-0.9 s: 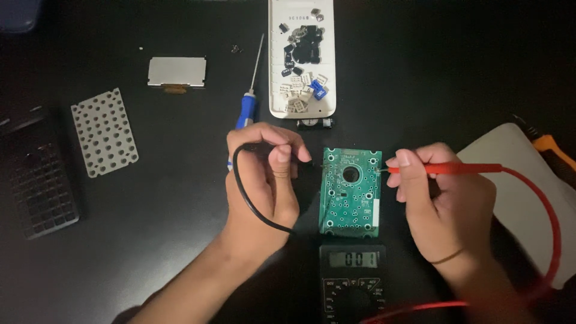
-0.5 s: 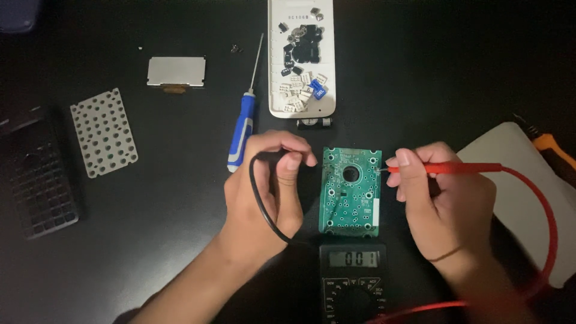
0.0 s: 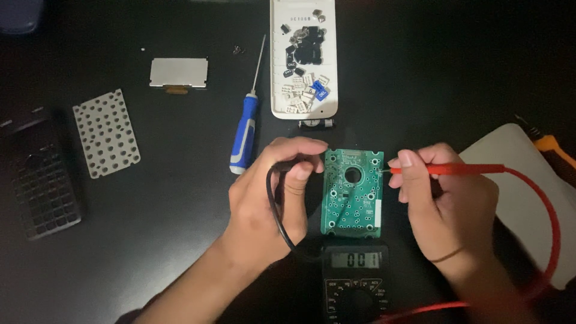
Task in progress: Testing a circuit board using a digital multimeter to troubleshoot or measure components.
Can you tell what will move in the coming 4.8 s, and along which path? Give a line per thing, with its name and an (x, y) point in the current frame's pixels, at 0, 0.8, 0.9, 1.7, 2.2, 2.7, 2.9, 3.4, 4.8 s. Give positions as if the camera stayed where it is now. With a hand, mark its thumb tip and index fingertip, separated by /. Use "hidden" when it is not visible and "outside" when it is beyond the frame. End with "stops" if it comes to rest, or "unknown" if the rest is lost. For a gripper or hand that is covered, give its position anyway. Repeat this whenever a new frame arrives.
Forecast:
red test probe with lead: (448, 169) (446, 169) (446, 169) (447, 169) (445, 170) (446, 170) (446, 170) (444, 170) outside
black test probe with lead: (290, 166) (286, 171) (286, 170) (286, 171) (285, 171) (285, 172) (286, 172) (286, 173) outside
left hand: (302, 164)/(321, 149) (300, 163)/(318, 167) (299, 163)/(317, 167) (301, 165)/(317, 168) (299, 164)/(314, 167) (299, 166)/(314, 169) (300, 166)/(316, 169) (300, 167)/(315, 170) outside
right hand: (408, 152)/(399, 170) (404, 153)/(394, 169) (406, 154)/(394, 171) (406, 154)/(395, 172) (403, 154)/(395, 172) (405, 152)/(394, 170) (404, 152)/(394, 171) (401, 153)/(395, 171) (320, 318)/outside

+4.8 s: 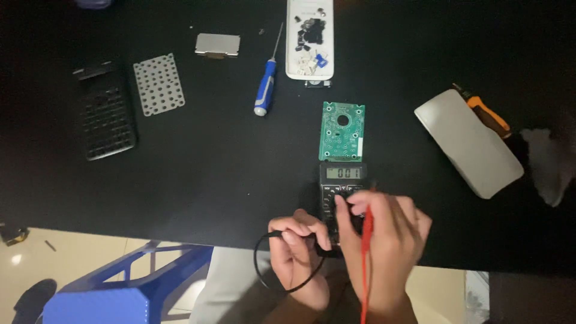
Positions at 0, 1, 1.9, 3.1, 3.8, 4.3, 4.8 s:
black digital multimeter: (342, 194) (342, 194) (342, 194) outside outside outside outside
red test probe with lead: (368, 225) (355, 228) hidden hidden hidden hidden hidden
left hand: (287, 234)/(306, 237) (292, 242)/(309, 241) outside/(492, 296) outside outside outside outside
right hand: (339, 198)/(350, 205) (351, 210)/(347, 216) (448, 282)/(424, 230) (427, 314)/(419, 303) outside/(430, 292) outside outside

